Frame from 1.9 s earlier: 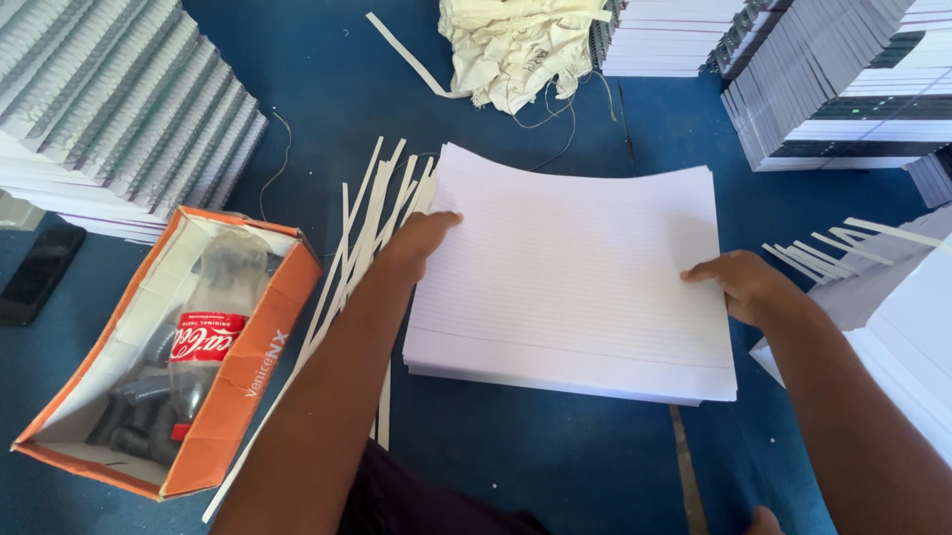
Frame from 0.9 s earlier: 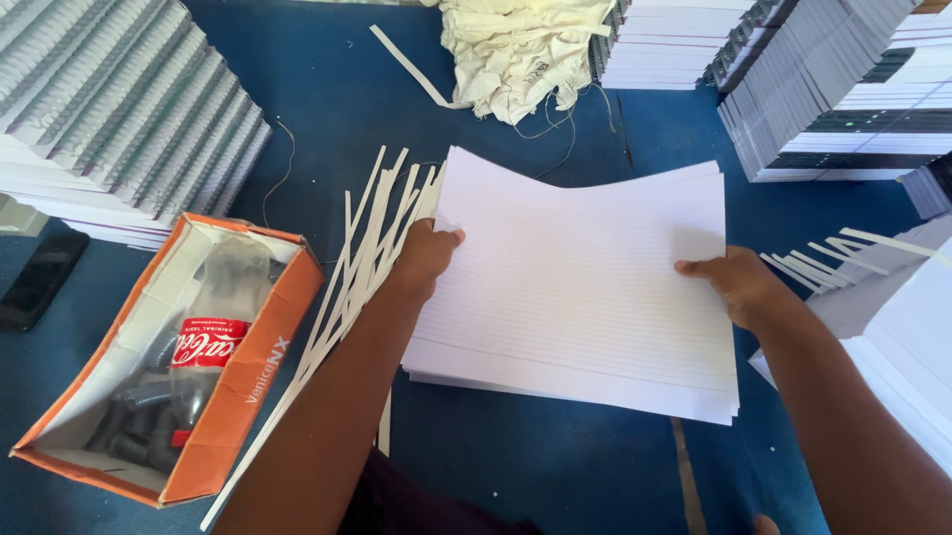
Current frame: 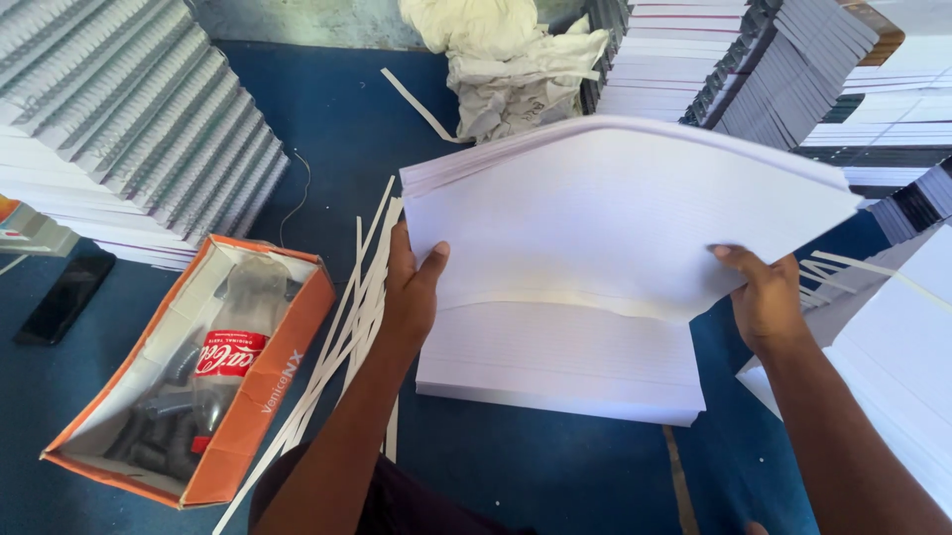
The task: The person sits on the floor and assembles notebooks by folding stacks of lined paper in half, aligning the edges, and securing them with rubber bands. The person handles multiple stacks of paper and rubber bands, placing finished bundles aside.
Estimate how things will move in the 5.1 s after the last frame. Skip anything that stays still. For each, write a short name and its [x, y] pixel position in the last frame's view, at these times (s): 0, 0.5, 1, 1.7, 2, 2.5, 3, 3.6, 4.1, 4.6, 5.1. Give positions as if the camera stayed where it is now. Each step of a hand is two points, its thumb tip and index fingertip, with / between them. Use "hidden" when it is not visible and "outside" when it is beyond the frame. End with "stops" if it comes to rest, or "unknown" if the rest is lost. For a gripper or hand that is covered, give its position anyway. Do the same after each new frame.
sheaf of white lined paper: [595, 218] [590, 223] [591, 205] [596, 195] [603, 204] [601, 205] [605, 206] [599, 219] [596, 210] [580, 303] [573, 316]
left hand: [444, 242]/[432, 216] [451, 228]/[421, 197] [444, 219]/[436, 205] [439, 227]/[430, 210] [461, 239]/[440, 213] [460, 227]/[439, 204] [458, 225]/[443, 213] [457, 234]/[426, 203] [457, 216]/[442, 215] [467, 258]/[451, 268] [466, 273]/[442, 280]
right hand: [717, 254]/[715, 236] [705, 261]/[734, 233] [709, 239]/[721, 223] [728, 243]/[738, 223] [706, 260]/[716, 234] [714, 253]/[721, 239] [714, 254]/[726, 247] [709, 265]/[729, 245] [713, 260]/[734, 251] [677, 277]/[697, 283] [665, 299]/[687, 306]

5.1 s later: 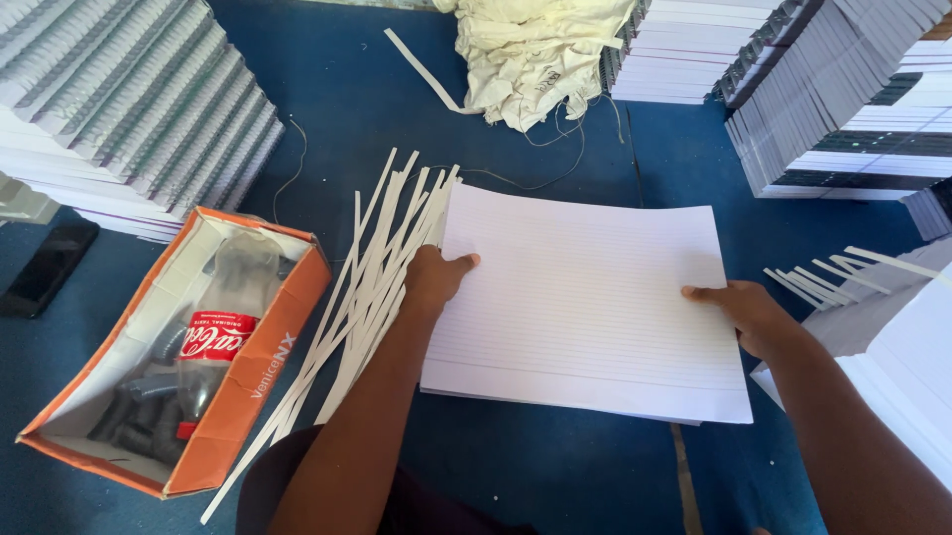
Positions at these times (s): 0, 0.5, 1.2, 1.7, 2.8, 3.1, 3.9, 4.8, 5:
sheaf of white lined paper: [586, 305] [588, 304] [590, 305] [594, 306] [624, 201] [625, 204] [627, 205] [631, 203] [634, 197]
left hand: [475, 256]/[449, 263] [484, 256]/[455, 266] [477, 250]/[459, 268] [471, 253]/[451, 249] [457, 212]/[447, 189] stops
right hand: [685, 290]/[707, 298] [693, 281]/[706, 296] [694, 274]/[712, 293] [683, 283]/[701, 284] [746, 252]/[774, 225] [746, 254]/[769, 225] [746, 252]/[772, 222] [756, 253]/[766, 232] [754, 252]/[768, 226]

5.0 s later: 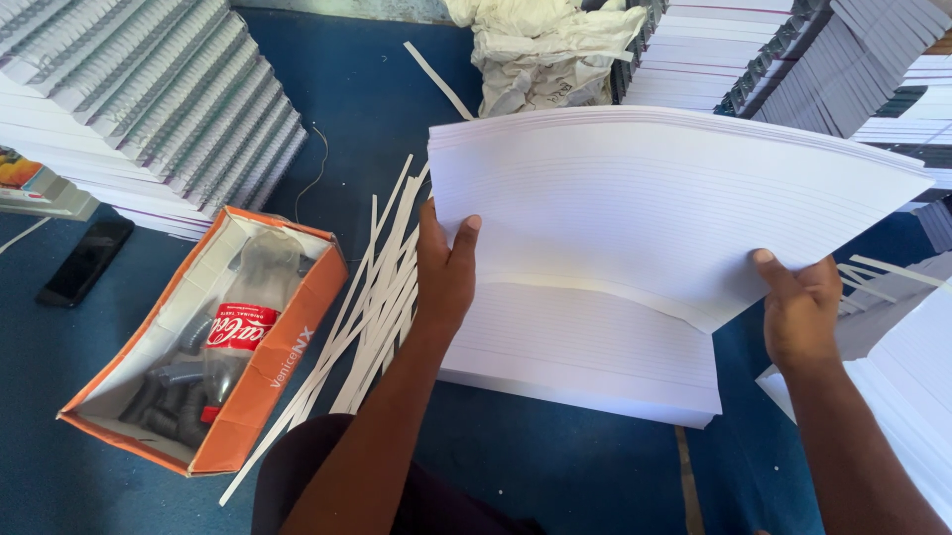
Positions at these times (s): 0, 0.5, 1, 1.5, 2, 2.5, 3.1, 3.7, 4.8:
sheaf of white lined paper: [640, 205] [643, 207] [632, 223] [605, 293] [594, 309] [595, 313] [594, 310] stops
left hand: [475, 215]/[458, 197] [474, 223]/[461, 206] [481, 182]/[470, 180] [485, 235]/[464, 236] [481, 261]/[466, 265] [481, 261]/[468, 267] [478, 260]/[467, 267] [479, 260]/[462, 264] [458, 285]/[452, 288]
right hand: [757, 260]/[772, 236] [762, 265]/[773, 238] [762, 228]/[774, 220] [711, 274]/[724, 277] [691, 299]/[704, 308] [690, 301]/[708, 308] [698, 314]/[709, 308] [703, 338]/[719, 333] [705, 335]/[723, 332]

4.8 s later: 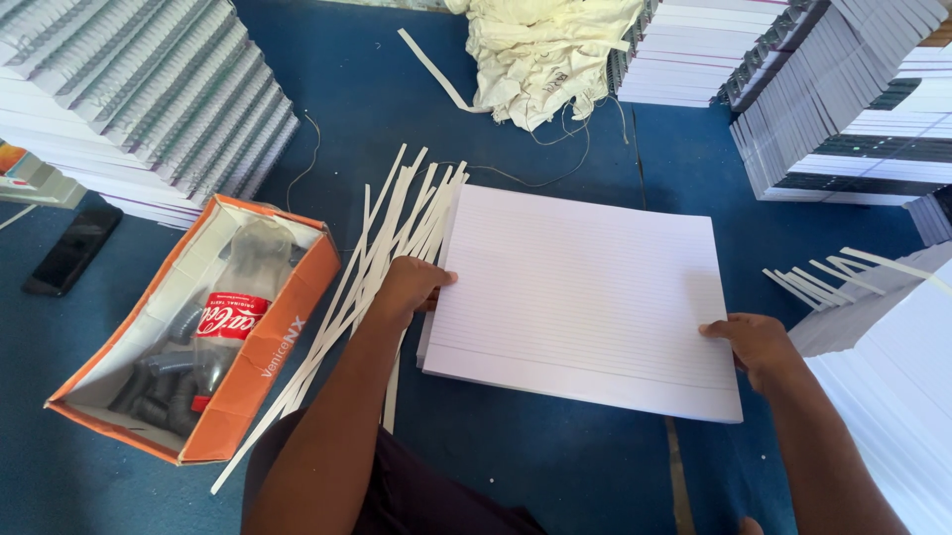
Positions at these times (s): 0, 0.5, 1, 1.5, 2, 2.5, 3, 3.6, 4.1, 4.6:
sheaf of white lined paper: [585, 300] [586, 300] [594, 299] [679, 260] [936, 270] outside outside outside outside outside
left hand: [453, 275]/[446, 278] [453, 271]/[450, 275] [463, 255]/[462, 255] [543, 170]/[537, 171] [796, 112]/[774, 107] outside outside outside outside outside/[942, 266]
right hand: [701, 328]/[720, 324] [707, 323]/[720, 323] [734, 308]/[732, 311] [890, 299]/[868, 287] outside outside outside outside outside outside

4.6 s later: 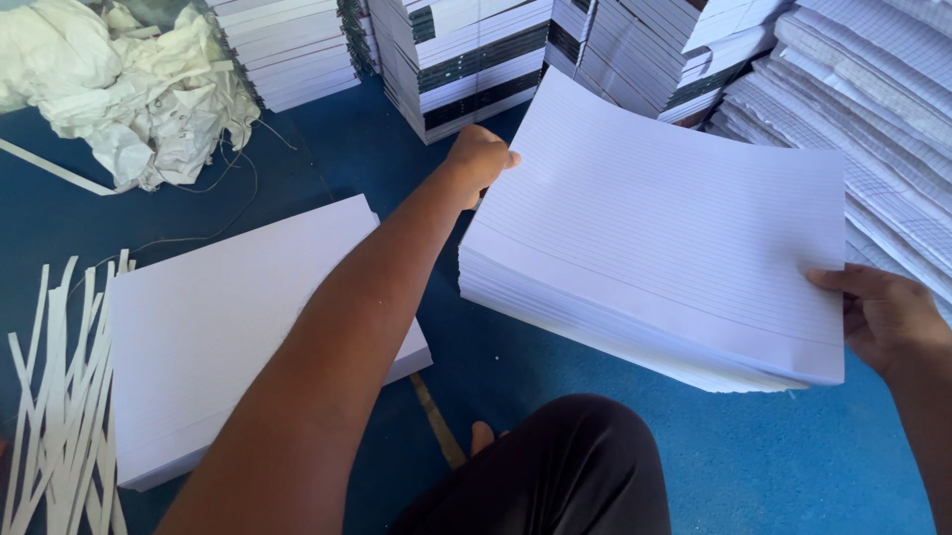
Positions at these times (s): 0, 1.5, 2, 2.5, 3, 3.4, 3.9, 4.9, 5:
left hand: [518, 156]/[509, 153] [519, 165]/[508, 165] [522, 168]/[502, 162] [550, 155]/[522, 171] [548, 155]/[522, 170] [460, 135]/[441, 155] [366, 198]/[362, 214] [517, 216]/[501, 241] [518, 218]/[502, 246]
right hand: [813, 268]/[822, 278] [805, 278]/[817, 289] [805, 263]/[809, 275] [858, 206]/[813, 279] [843, 224]/[820, 272] [872, 214]/[860, 272] [832, 215]/[857, 237] [786, 287]/[804, 336] [788, 286]/[806, 338]

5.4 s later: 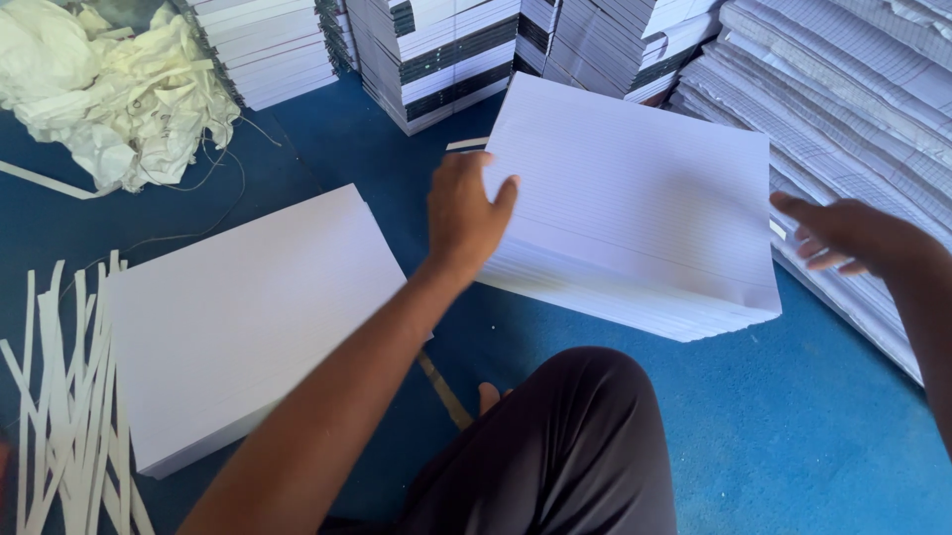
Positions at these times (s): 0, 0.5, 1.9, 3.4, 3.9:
sheaf of white lined paper: [628, 190] [630, 191] [632, 194] [585, 204] [585, 204]
left hand: [517, 184]/[494, 166] [651, 293]/[647, 267] [660, 302]/[649, 261] [276, 349]/[271, 335] [240, 379]/[237, 367]
right hand: [780, 201]/[805, 234] [717, 147]/[745, 129] [691, 101]/[715, 93] [369, 272]/[395, 253] [389, 308]/[404, 289]

